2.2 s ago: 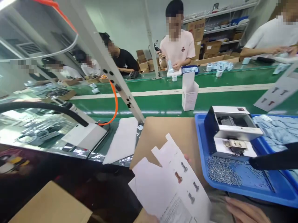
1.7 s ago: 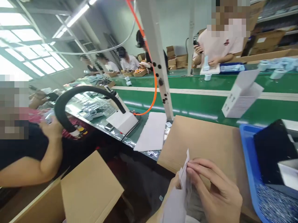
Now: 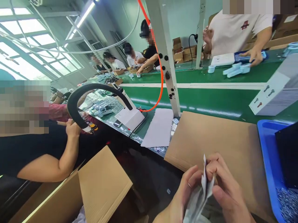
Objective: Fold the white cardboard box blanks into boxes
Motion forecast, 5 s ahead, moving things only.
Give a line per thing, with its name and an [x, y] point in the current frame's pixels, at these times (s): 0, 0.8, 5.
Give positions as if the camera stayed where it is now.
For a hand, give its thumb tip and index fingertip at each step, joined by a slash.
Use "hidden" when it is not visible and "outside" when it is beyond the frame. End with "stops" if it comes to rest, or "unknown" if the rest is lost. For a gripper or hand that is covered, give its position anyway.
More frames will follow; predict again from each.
white printed cardboard box blank: [199, 195] [224, 222] outside
left hand: [198, 198]/[199, 167] outside/[227, 196] outside
right hand: [211, 189]/[210, 186] [213, 220]/[224, 208] unknown

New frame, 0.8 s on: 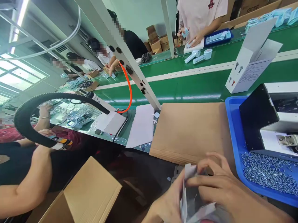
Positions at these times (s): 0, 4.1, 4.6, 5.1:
white printed cardboard box blank: [196, 199] [222, 216] [197, 212] [239, 209]
left hand: outside/[204, 173] outside/[219, 194] outside/[210, 200] [227, 215]/[226, 190]

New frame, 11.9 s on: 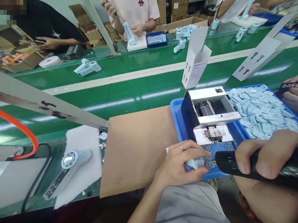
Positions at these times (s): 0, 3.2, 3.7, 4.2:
light blue handheld device with exposed handle: [68, 169] [72, 208] [188, 167] [182, 162]
light blue handheld device: [190, 161] [162, 93] stops
left hand: [215, 174]/[210, 156] outside/[42, 210] [209, 186]/[196, 163] [196, 180]/[183, 154]

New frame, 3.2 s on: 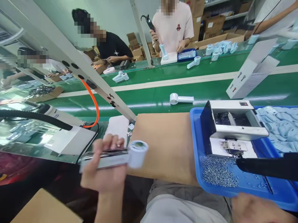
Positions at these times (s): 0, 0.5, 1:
light blue handheld device with exposed handle: [116, 158] [199, 173] [194, 161]
left hand: [102, 148]/[102, 153] [219, 198]/[208, 170] [205, 180]/[196, 154]

